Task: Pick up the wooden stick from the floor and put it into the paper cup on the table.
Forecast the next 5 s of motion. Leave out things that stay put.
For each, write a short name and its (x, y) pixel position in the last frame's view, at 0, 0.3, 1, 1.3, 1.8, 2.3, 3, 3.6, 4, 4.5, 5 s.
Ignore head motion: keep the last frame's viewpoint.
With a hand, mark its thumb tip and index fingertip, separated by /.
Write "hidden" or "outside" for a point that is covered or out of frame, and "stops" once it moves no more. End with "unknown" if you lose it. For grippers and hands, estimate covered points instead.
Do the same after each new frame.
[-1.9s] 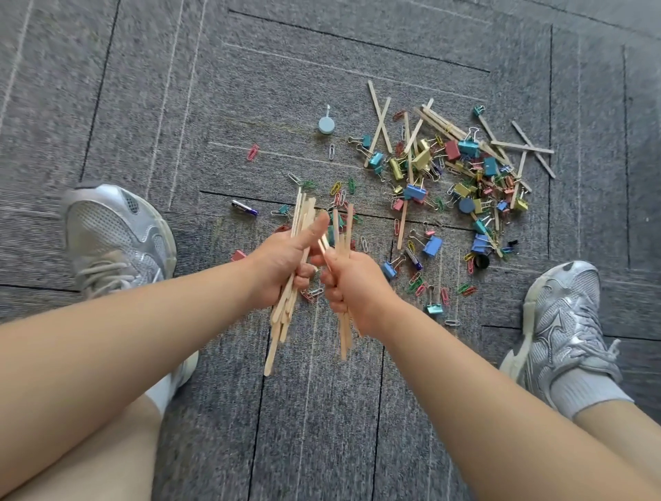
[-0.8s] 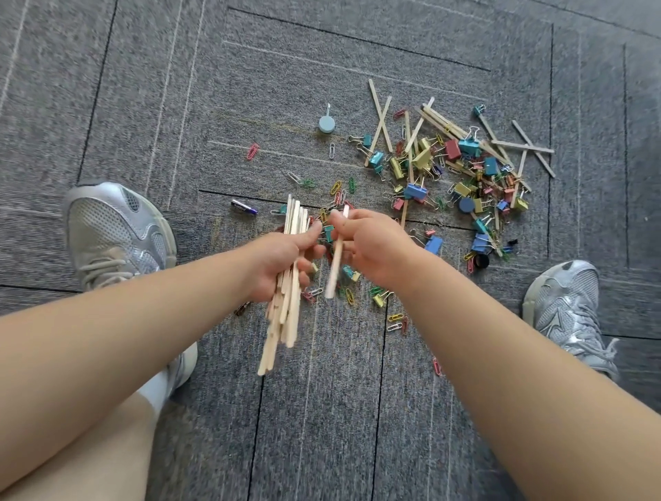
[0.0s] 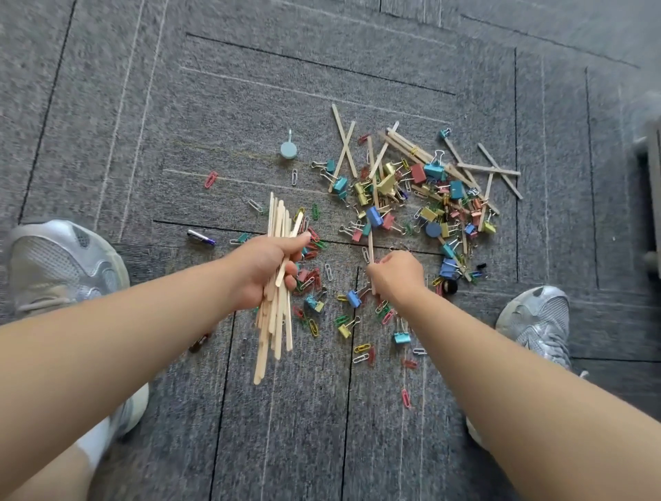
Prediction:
large bundle of wooden sticks: (276, 283) (303, 261) (293, 245) (288, 230) (285, 232) (234, 220) (221, 166) (231, 189) (279, 188) (334, 185) (347, 199)
few wooden sticks: (372, 253) (368, 258) (399, 197) (374, 165) (398, 151) (350, 145) (248, 138) (293, 176) (292, 158) hidden hidden
small bunch of wooden sticks: (411, 151) (411, 151) (411, 151) (411, 151) (411, 151) (411, 151) (411, 151) (411, 151) (411, 151) (417, 164) (424, 156)
left hand: (315, 237)/(303, 253) (341, 219)/(327, 232) (330, 202)/(317, 215) (324, 186)/(311, 196) (319, 187)/(307, 197) (268, 174)/(256, 185) (241, 93)/(260, 132) (247, 138)/(242, 152) (307, 135)/(300, 152) (358, 148)/(352, 158) (373, 159)/(363, 172)
right hand: (371, 268)/(376, 277) (379, 256)/(382, 259) (393, 211)/(392, 209) (369, 167)/(375, 171) (399, 150)/(391, 163) (352, 158)/(362, 156) (238, 140)/(236, 152) (274, 165)/(266, 169) (295, 172)/(280, 173) (409, 160)/(415, 160) (422, 156)/(421, 161)

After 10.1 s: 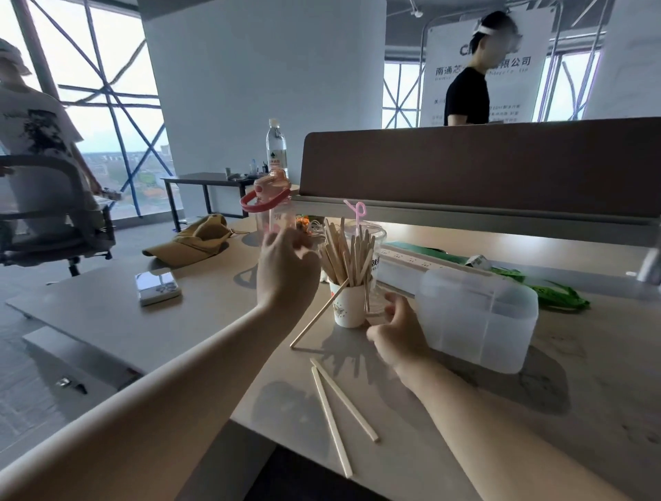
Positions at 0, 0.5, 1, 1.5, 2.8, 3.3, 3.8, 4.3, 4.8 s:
wooden stick: (318, 315) (325, 313) (322, 208) (346, 232) hidden hidden hidden hidden hidden
wooden stick: (345, 400) (338, 393) (404, 314) (399, 226) (337, 357) (345, 328) (353, 193) (336, 215) (343, 247)
wooden stick: (332, 421) (367, 372) (406, 319) (397, 232) (410, 341) (401, 347) (401, 339) (398, 190) (375, 193)
left hand: (308, 249)/(309, 242) (323, 311)/(317, 330) (329, 209)/(331, 214) (346, 234)/(344, 237) (349, 299)/(338, 317) (348, 308)/(340, 327) (353, 171)/(352, 172) (341, 202)/(330, 160) (337, 219)/(338, 211)
right hand: (371, 331)/(381, 297) (332, 387)/(347, 379) (394, 300)/(403, 315) (391, 229)/(390, 232) (402, 244)/(416, 220) (392, 341)/(398, 346) (388, 328)/(397, 329) (387, 203)/(408, 154) (368, 205)/(369, 202)

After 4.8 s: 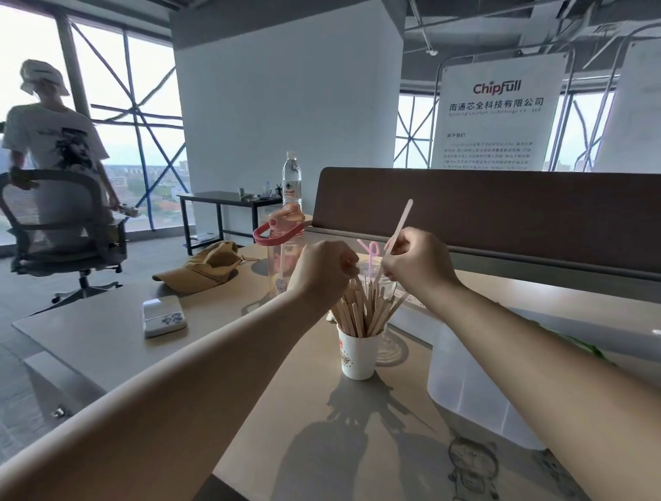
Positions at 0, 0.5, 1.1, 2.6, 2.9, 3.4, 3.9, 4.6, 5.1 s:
left hand: (351, 265)/(353, 256) (349, 255)/(346, 243) (229, 313)/(242, 312) outside outside outside outside outside outside
right hand: (384, 254)/(385, 250) (367, 265)/(380, 231) (337, 306)/(324, 301) outside outside outside outside outside outside

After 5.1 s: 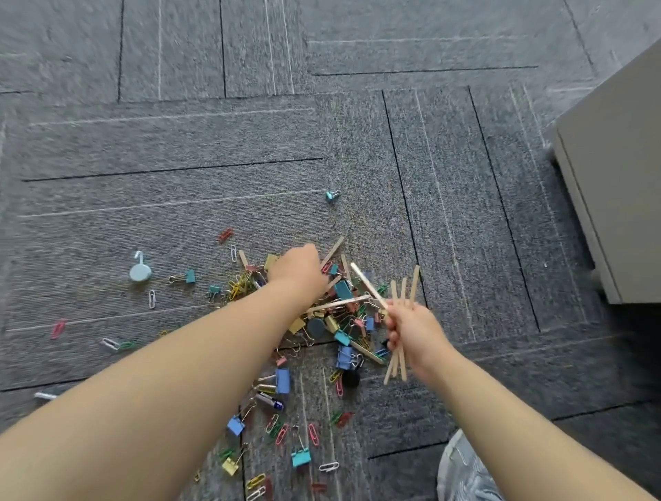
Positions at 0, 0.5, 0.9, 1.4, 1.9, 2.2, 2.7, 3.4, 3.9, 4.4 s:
small bundle of wooden sticks: (399, 322) (394, 298) (367, 300) (347, 283) (290, 267) (278, 273) (269, 271) (282, 278) (280, 277) (298, 286)
left hand: (319, 272)/(310, 266) (329, 255)/(328, 253) (323, 232)/(338, 245) (366, 258)/(370, 288) (296, 264)/(308, 258) (285, 245)/(298, 263) (287, 242)/(285, 253) (287, 249)/(293, 263) (294, 246)/(296, 255) (324, 255)/(319, 263)
right hand: (385, 306)/(377, 305) (382, 284)/(374, 280) (352, 285)/(345, 294) (346, 255)/(341, 269) (336, 306)/(340, 284) (333, 303)/(312, 281) (347, 268)/(345, 281) (309, 299)/(313, 289) (349, 287)/(358, 289) (341, 277)/(342, 276)

